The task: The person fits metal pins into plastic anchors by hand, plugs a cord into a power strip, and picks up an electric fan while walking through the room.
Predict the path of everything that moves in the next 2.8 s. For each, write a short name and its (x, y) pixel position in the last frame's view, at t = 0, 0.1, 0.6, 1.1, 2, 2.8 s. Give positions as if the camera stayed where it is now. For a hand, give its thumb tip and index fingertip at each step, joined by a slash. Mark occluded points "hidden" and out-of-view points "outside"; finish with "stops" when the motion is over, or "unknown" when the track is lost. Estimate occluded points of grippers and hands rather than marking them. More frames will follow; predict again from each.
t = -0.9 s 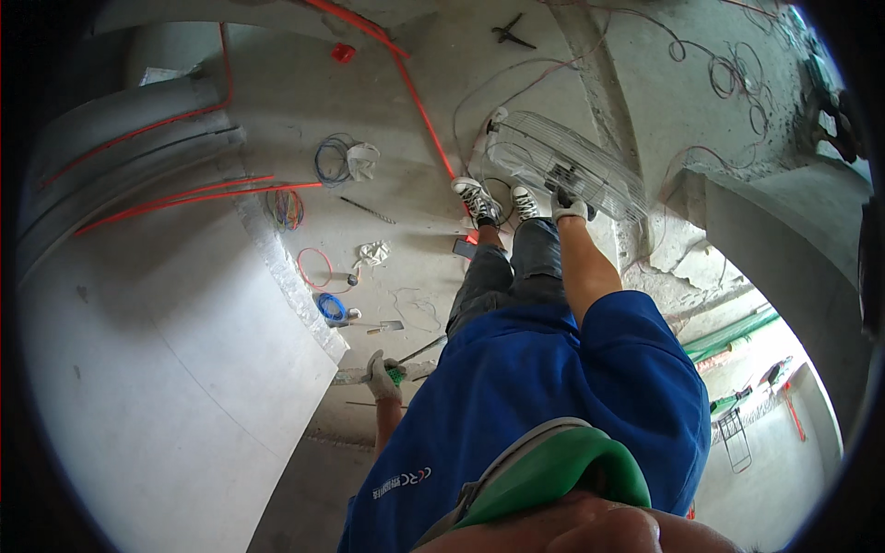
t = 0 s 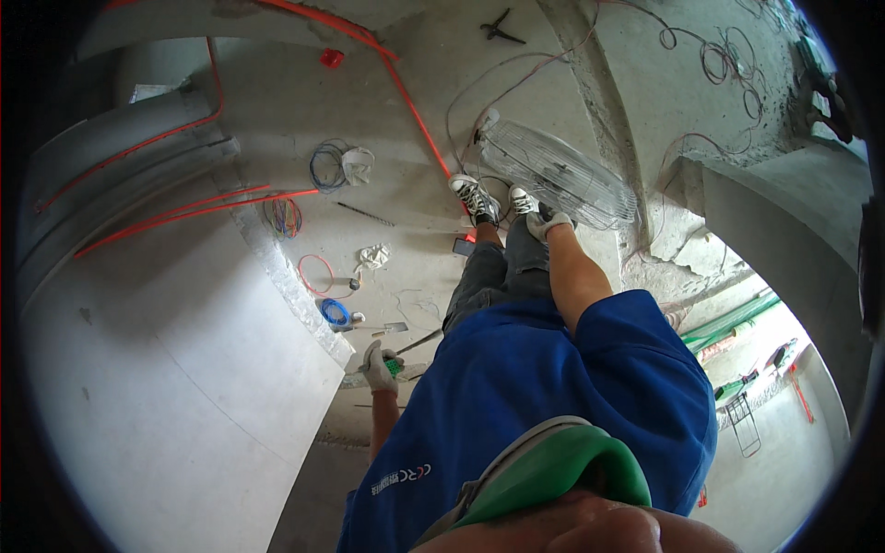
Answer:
electric fan with wire cage: (556, 173) (557, 172) (558, 180) (546, 173) (455, 100) hidden
bunch of metal pins and green anchors: (393, 364) (400, 366) (418, 380) (381, 346) (250, 76) hidden
left hand: (377, 347)/(379, 341) (384, 350)/(386, 344) (398, 368)/(402, 363) (361, 331)/(364, 326) (235, 58)/(249, 40) unknown
right hand: (552, 210)/(546, 205) (553, 207)/(545, 203) (576, 195)/(566, 202) (594, 188)/(592, 192) (344, 52)/(340, 24) unknown

